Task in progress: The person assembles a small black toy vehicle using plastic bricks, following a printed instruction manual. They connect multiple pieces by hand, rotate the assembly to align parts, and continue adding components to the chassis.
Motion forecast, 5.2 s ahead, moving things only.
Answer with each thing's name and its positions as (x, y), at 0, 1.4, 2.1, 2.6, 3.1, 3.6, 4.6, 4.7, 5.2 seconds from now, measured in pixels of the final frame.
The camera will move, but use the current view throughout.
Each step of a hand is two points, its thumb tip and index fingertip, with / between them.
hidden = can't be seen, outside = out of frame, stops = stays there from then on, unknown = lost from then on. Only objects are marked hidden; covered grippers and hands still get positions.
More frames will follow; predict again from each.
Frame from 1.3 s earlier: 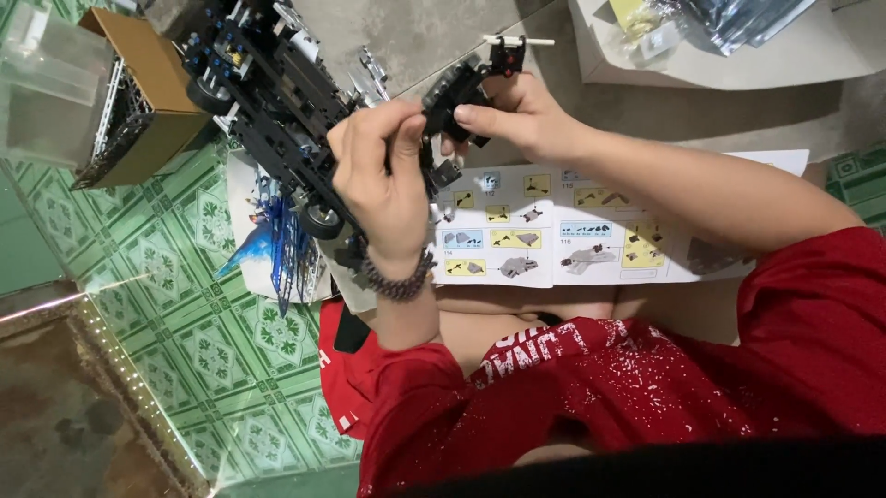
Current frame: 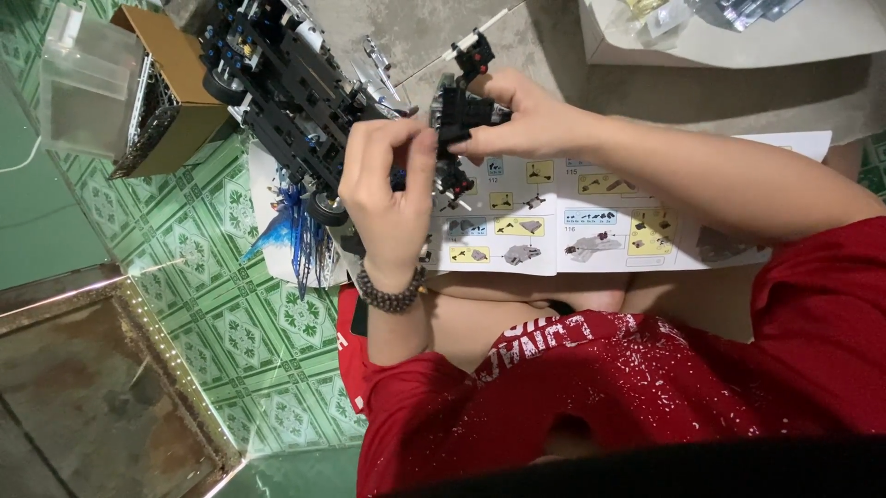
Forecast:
black brick sub-assembly with white rods: (458, 113) (482, 42) (466, 87) (461, 84) (474, 84) (472, 87) (471, 80) stops
small black brick piece: hidden hidden hidden (417, 109) (425, 104) (422, 113) (431, 108) stops
left hand: (432, 134)/(425, 128) outside (425, 139)/(423, 125) (426, 117)/(427, 99) (411, 113)/(410, 64) (412, 117)/(416, 83) (427, 127)/(425, 98) (431, 126)/(429, 95) (453, 117)/(435, 98)
right hand: (462, 149)/(456, 137) (476, 54)/(472, 66) (469, 113)/(444, 88) (443, 116)/(435, 89) (447, 114)/(442, 97) (443, 117)/(440, 105) (454, 105)/(443, 95) (454, 101)/(444, 92) (454, 95)/(445, 82)

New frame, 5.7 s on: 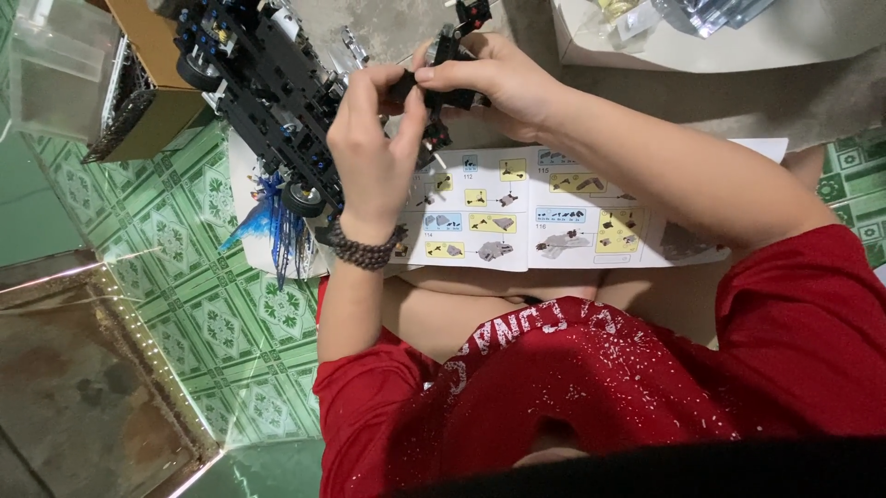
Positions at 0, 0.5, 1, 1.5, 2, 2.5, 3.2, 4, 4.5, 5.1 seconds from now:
left hand: (413, 95)/(401, 74) (412, 96)/(405, 73) (411, 90)/(404, 62) (414, 85)/(410, 47) (413, 95)/(411, 53) (407, 105)/(412, 53) (408, 102)/(417, 54) (410, 96)/(419, 50) (426, 106)/(416, 71) (411, 99)/(415, 64)
right hand: (432, 81)/(421, 68) (431, 83)/(422, 69) (432, 80)/(420, 69) (429, 78)/(419, 74) (429, 87)/(421, 76) (429, 94)/(421, 77) (430, 100)/(422, 83) (432, 94)/(424, 81) stops

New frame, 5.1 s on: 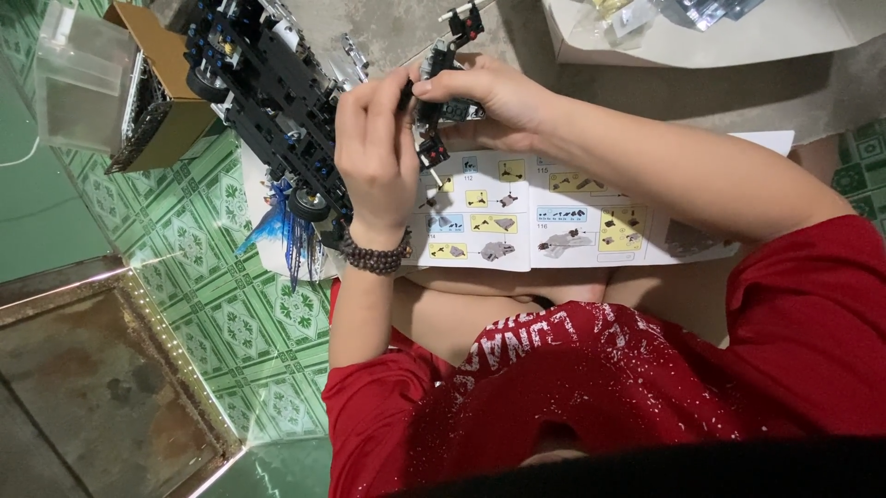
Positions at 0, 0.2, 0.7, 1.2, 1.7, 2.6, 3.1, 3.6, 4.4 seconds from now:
black brick sub-assembly with white rods: (442, 79) (440, 79) (441, 79) (440, 81) (441, 80) (442, 81) (448, 83) (450, 67) (430, 108)
small black brick piece: (406, 95) (405, 95) (403, 94) (385, 89) (402, 95) (367, 109) (347, 117) (404, 199) (420, 233)
left hand: (405, 103)/(406, 69) (409, 108)/(410, 68) (408, 101)/(404, 68) (390, 107)/(387, 70) (411, 107)/(403, 72) (412, 94)/(412, 62) (340, 131)/(353, 102) (398, 213)/(403, 182) (425, 252)/(423, 217)
right hand: (426, 93)/(414, 86) (428, 91)/(417, 88) (427, 93)/(415, 82) (423, 95)/(411, 86) (424, 95)/(414, 81) (431, 87)/(417, 81) (435, 102)/(428, 70) (445, 86)/(455, 44) (428, 226)/(397, 203)

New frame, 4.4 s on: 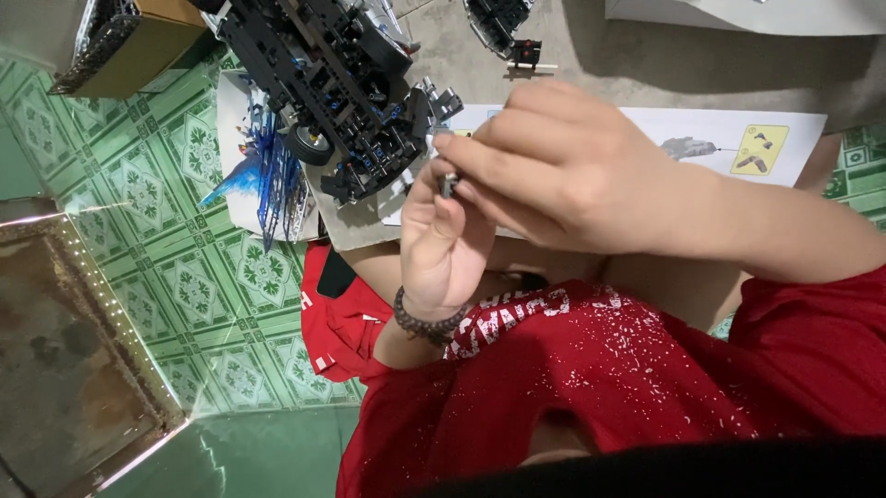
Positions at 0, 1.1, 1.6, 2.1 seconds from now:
small black brick piece: (450, 184) (481, 246) (489, 172) hidden
left hand: (448, 207)/(449, 168) (492, 263)/(494, 231) (500, 187)/(489, 150) outside
right hand: (465, 175)/(438, 142) (505, 248)/(489, 236) (513, 162)/(504, 149) outside

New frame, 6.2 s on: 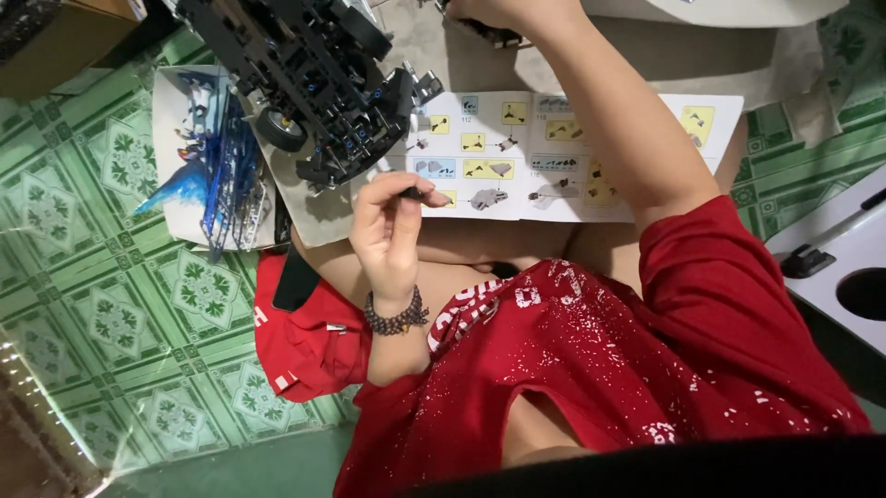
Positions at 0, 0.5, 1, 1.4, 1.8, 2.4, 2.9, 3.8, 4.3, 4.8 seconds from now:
small black brick piece: (413, 194) (394, 194) (407, 66) outside outside hidden hidden outside outside hidden
left hand: (410, 198)/(416, 180) (397, 202)/(376, 184) outside outside outside outside outside outside outside outside

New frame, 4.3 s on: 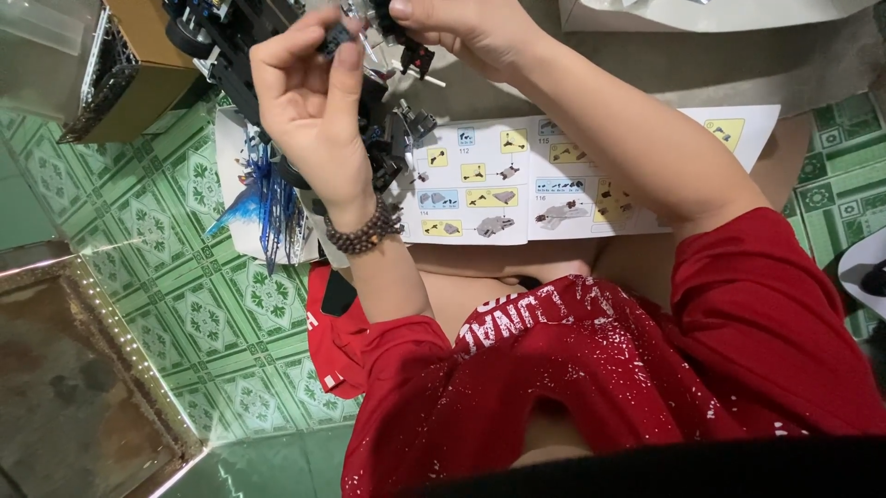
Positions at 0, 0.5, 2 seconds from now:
left hand: (355, 50)/(319, 32) (372, 22)/(359, 22) (368, 23)/(333, 8)

